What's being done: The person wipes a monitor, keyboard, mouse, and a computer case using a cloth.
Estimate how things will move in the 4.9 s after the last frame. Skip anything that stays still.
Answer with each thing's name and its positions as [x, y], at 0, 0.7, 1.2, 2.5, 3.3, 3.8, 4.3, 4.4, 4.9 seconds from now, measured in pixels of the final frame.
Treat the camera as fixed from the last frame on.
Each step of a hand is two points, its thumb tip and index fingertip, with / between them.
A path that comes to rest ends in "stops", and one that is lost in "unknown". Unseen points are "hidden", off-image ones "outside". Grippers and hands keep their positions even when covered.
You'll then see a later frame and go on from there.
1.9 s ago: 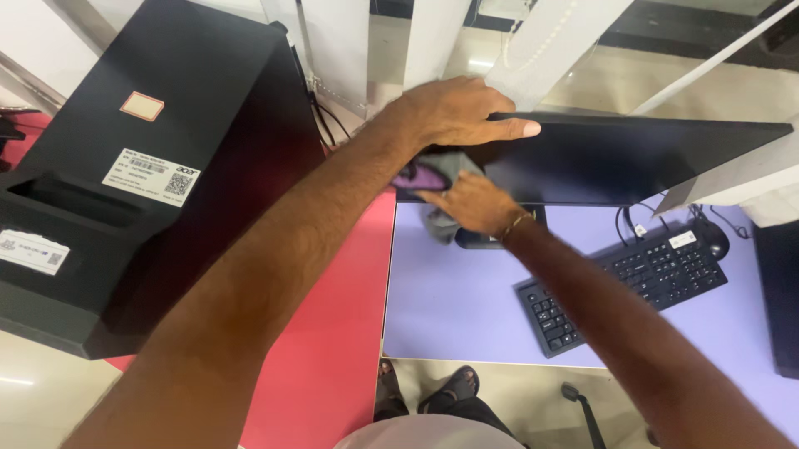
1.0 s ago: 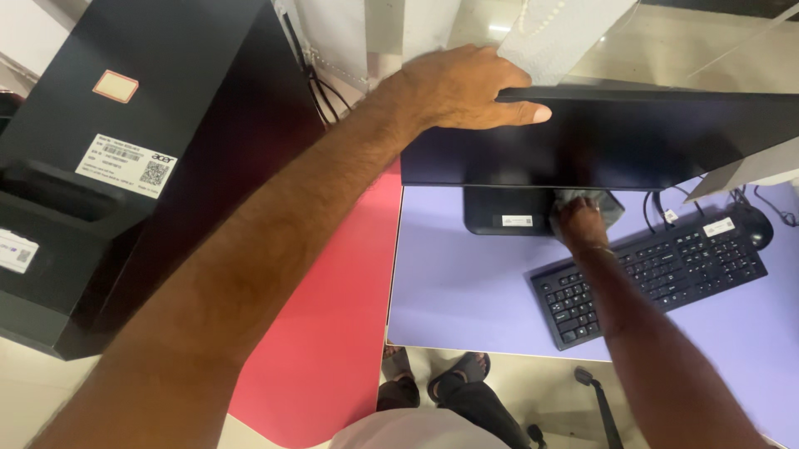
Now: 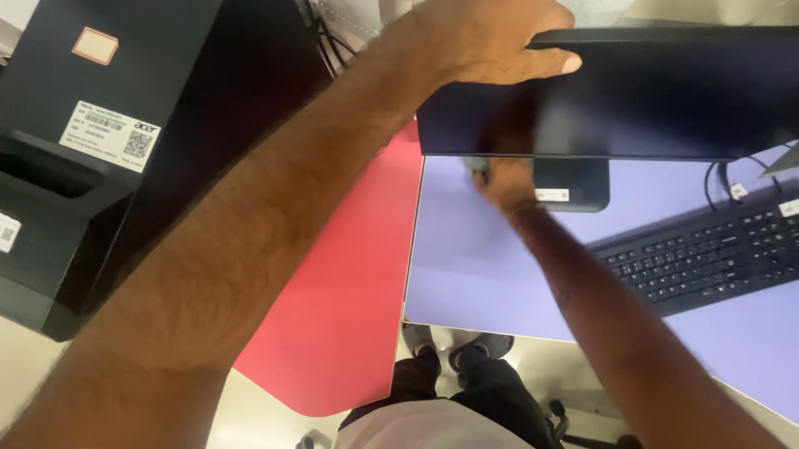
grey and purple cloth: [478, 168] [514, 188] [577, 159] [598, 159] [582, 153] [498, 164] [526, 165] [532, 165] [560, 165]
left hand: [570, 65]/[558, 31] [574, 72]/[564, 33] [552, 85]/[575, 19] [509, 82]/[546, 19] [510, 86]/[523, 34] [504, 83]/[513, 31] [503, 85]/[513, 35] [506, 86]/[522, 31] [516, 78]/[518, 31]
right hand: [472, 176]/[483, 144] [536, 214]/[528, 192] [562, 167]/[570, 158] [576, 161]/[592, 131] [582, 165]/[594, 137] [518, 182]/[512, 157] [489, 131]/[500, 110] [490, 135]/[502, 115] [573, 197]/[579, 172]

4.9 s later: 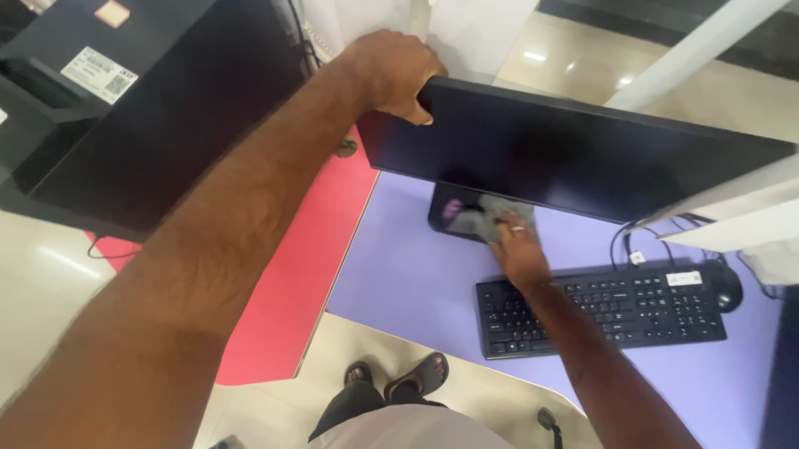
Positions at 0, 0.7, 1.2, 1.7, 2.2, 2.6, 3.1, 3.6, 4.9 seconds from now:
grey and purple cloth: [487, 217] [504, 229] [455, 85] [636, 166] [575, 139] [512, 129] [435, 177] [390, 149] [572, 208]
left hand: [422, 122]/[429, 92] [419, 139]/[437, 96] [423, 140]/[430, 99] [428, 148]/[452, 101] [460, 127]/[436, 85] [478, 48]/[450, 73] [457, 46]/[449, 65] [454, 50]/[436, 85] [435, 147]/[437, 95]
right hand: [495, 245]/[503, 225] [519, 220]/[514, 206] [455, 160]/[468, 100] [667, 199]/[694, 146] [597, 174]/[631, 112] [536, 164]/[557, 103] [441, 216]/[433, 180] [391, 176]/[372, 157] [612, 194]/[584, 187]

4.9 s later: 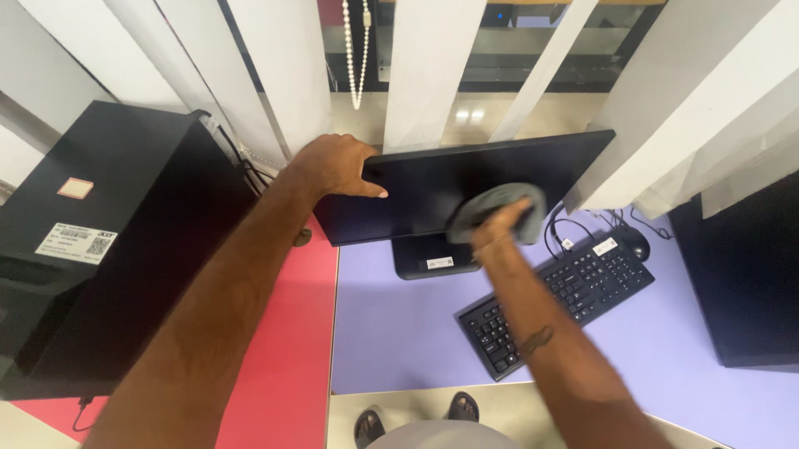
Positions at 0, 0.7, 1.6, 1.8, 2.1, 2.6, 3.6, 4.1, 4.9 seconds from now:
grey and purple cloth: [502, 208] [472, 233] [436, 251] [404, 271] [382, 260] [453, 252] [462, 253] [545, 180] [532, 283]
left hand: [379, 199]/[366, 163] [367, 200]/[363, 174] [407, 192]/[408, 158] [406, 192]/[400, 158] [405, 192]/[399, 159] [408, 190]/[402, 158] [416, 191]/[409, 160] [448, 194]/[443, 161] [514, 373]/[504, 297]
right hand: [523, 188]/[504, 190] [466, 228]/[466, 223] [423, 251]/[438, 228] [409, 286]/[413, 254] [383, 264]/[395, 239] [449, 258]/[450, 241] [470, 225]/[460, 237] [561, 154]/[559, 142] [546, 296]/[550, 279]

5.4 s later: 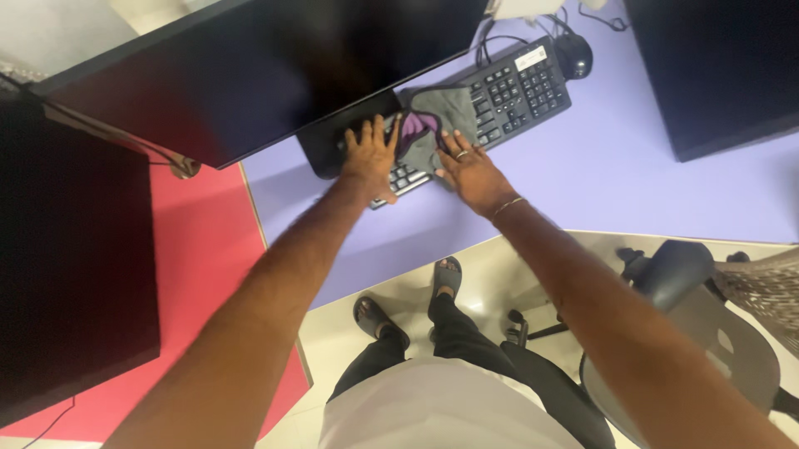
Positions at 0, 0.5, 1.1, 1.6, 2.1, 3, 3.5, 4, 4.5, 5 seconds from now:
grey and purple cloth: [433, 126] [440, 86] [382, 106] [332, 132] [456, 71] [400, 104] [441, 74] [403, 92] [278, 163] [289, 162]
black keyboard: [457, 122] [421, 110] [416, 119] [407, 119] [399, 126] [386, 132] [382, 128] [384, 127] [394, 123] [406, 134]
left hand: [391, 205]/[394, 122] [350, 199]/[313, 114] [304, 156]/[314, 161] [297, 156]/[305, 165] [294, 165]/[296, 164] [298, 193]/[287, 179] [293, 191]/[281, 174] [293, 187]/[283, 173] [304, 188]/[299, 178] [306, 190]/[292, 180]
right hand: [440, 174]/[439, 149] [438, 115]/[447, 87] [384, 128]/[388, 90] [345, 154]/[330, 123] [461, 86]/[466, 68] [414, 104]/[413, 100] [434, 76]/[462, 41] [399, 105]/[406, 80] [292, 176]/[281, 155] [305, 181]/[283, 153]

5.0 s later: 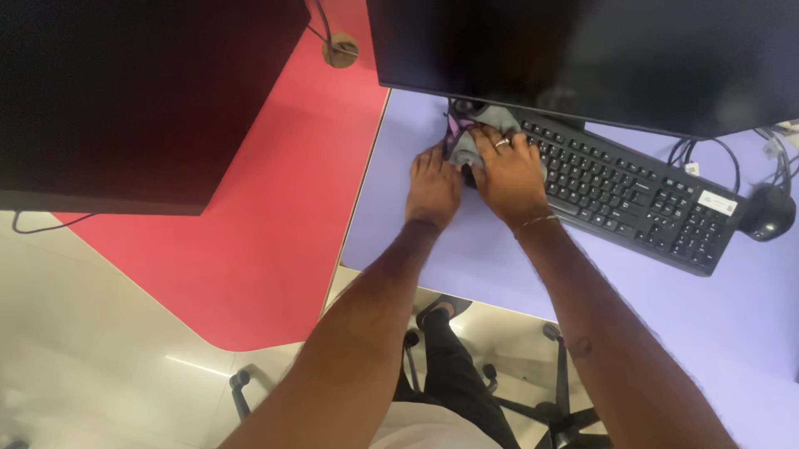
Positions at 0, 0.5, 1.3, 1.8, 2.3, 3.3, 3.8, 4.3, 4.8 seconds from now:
grey and purple cloth: [477, 136] [484, 164] [584, 154] [675, 194] [551, 166] [641, 164] [671, 160] [720, 185] [601, 147]
left hand: [457, 168]/[450, 149] [479, 197]/[459, 139] [470, 173]/[477, 140] stops
right hand: [475, 164]/[478, 124] [481, 208]/[484, 166] [561, 172]/[573, 154] [646, 218]/[675, 204] [535, 198]/[546, 177] [637, 197]/[637, 174] [653, 172]/[672, 162] [699, 193]/[727, 195] [588, 169]/[606, 156]

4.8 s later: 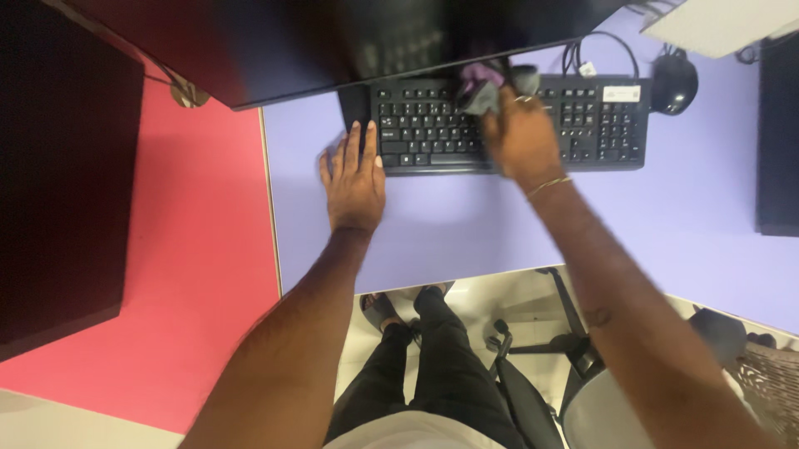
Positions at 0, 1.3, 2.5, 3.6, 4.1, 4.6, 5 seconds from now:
grey and purple cloth: [493, 89] [366, 119] [404, 138] [540, 104] [469, 108] [547, 87] [540, 90]
right hand: [488, 114]/[503, 95] [373, 143]/[362, 111] [405, 183]/[402, 141] [543, 144]/[543, 112] [477, 143]/[478, 117] [555, 124]/[559, 87] [542, 123]/[544, 92]

